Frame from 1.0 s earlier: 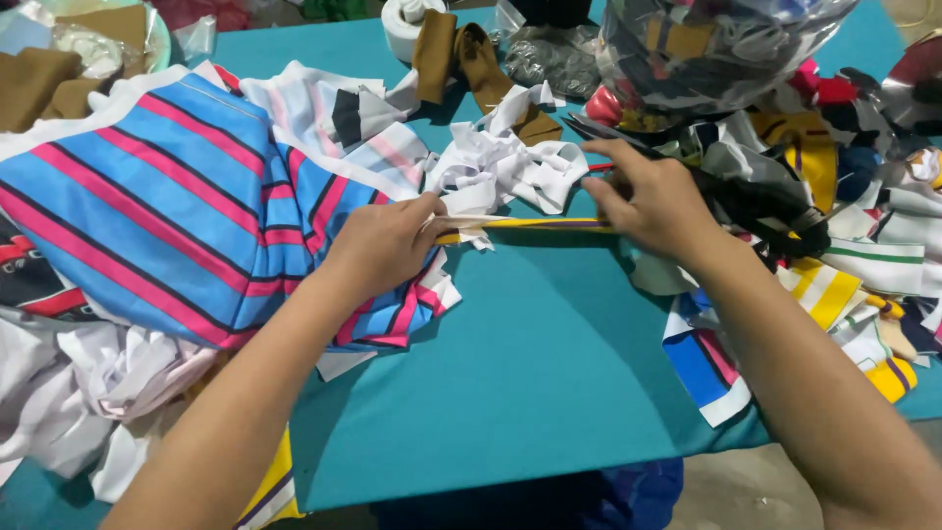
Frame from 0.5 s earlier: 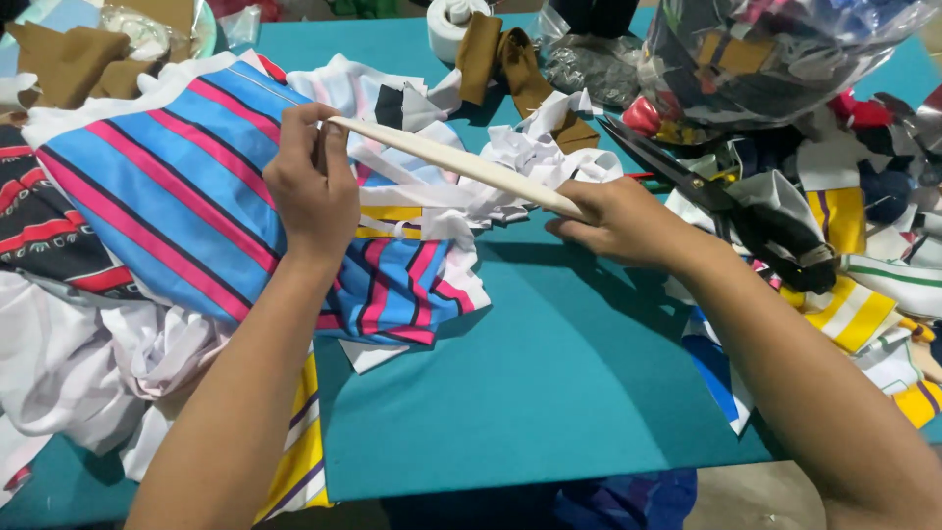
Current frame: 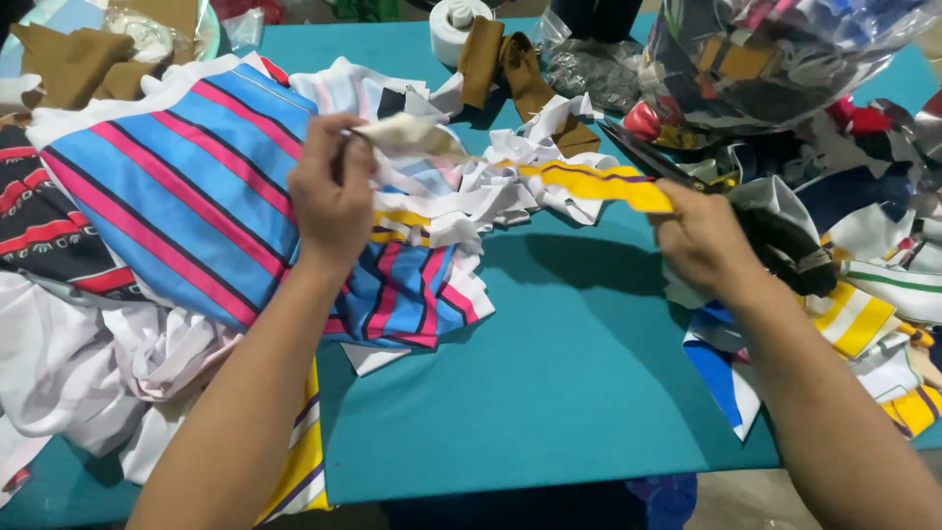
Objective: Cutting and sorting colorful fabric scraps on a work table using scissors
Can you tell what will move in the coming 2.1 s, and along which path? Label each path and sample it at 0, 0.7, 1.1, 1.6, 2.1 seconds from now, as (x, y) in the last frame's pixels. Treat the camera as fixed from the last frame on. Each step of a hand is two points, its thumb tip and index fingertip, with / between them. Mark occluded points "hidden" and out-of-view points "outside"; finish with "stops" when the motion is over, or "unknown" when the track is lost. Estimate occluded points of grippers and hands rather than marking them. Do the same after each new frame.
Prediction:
yellow fabric strip with purple stripes: (523, 168) (518, 214) (595, 259) (551, 233) (539, 260)
large black scissors: (736, 213) (736, 213) (707, 197) (726, 189) (757, 178)
left hand: (359, 141)/(368, 132) (481, 255)/(498, 227) (512, 238)/(520, 214) (637, 276)/(664, 272) (491, 246)/(499, 235)
right hand: (652, 219)/(643, 220) (538, 226)/(522, 123) (687, 215)/(698, 184) (733, 216)/(744, 187) (777, 204)/(785, 164)

